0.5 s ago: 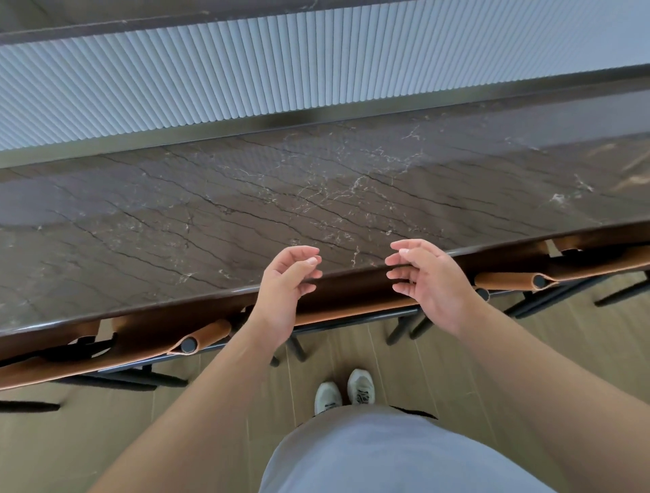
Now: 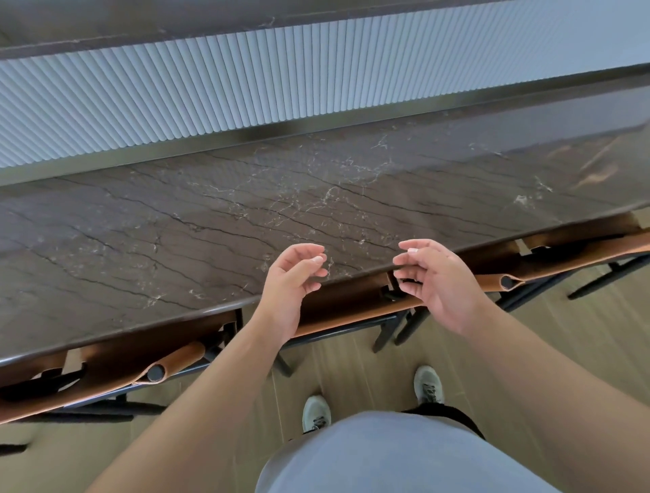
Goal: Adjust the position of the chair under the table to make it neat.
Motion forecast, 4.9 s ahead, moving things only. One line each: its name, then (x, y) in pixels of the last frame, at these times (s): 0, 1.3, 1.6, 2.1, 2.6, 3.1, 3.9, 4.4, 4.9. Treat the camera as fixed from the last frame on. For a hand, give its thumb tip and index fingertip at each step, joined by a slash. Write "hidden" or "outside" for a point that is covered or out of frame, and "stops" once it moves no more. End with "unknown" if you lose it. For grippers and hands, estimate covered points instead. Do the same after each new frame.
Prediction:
brown leather chair with black frame: (345, 307) (345, 307) (338, 311) (332, 315) (334, 313) (334, 312) (343, 313) (335, 313) (335, 313)
brown leather chair with black frame: (599, 251) (599, 251) (574, 254) (563, 257) (560, 258) (557, 259) (559, 258) (553, 258) (553, 258)
left hand: (322, 263)/(325, 254) (484, 265)/(482, 258) (474, 299)/(460, 281) (455, 299)/(450, 289) (464, 291)/(456, 284) (462, 292)/(456, 287) (489, 275)/(479, 266) (503, 232)/(504, 229) (513, 213)/(516, 207)
right hand: (411, 255)/(399, 246) (533, 272)/(527, 263) (513, 291)/(502, 278) (506, 286)/(488, 274) (506, 286)/(491, 275) (504, 286)/(493, 277) (508, 279)/(499, 271) (555, 230)/(540, 233) (576, 214)/(557, 214)

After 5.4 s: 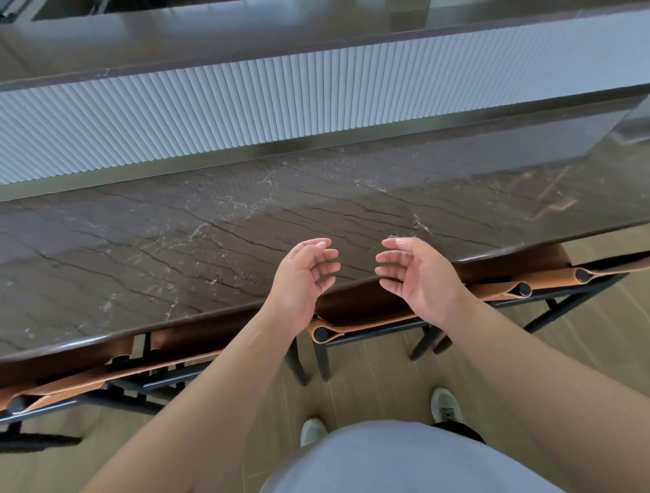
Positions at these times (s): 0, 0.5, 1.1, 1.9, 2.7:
left hand: (324, 250)/(331, 243) (484, 227)/(478, 223) (545, 251)/(551, 246) (532, 266)/(535, 262) (512, 297)/(518, 282)
right hand: (396, 244)/(381, 243) (531, 234)/(516, 233) (621, 246)/(609, 245) (589, 257)/(584, 256) (577, 280)/(569, 271)

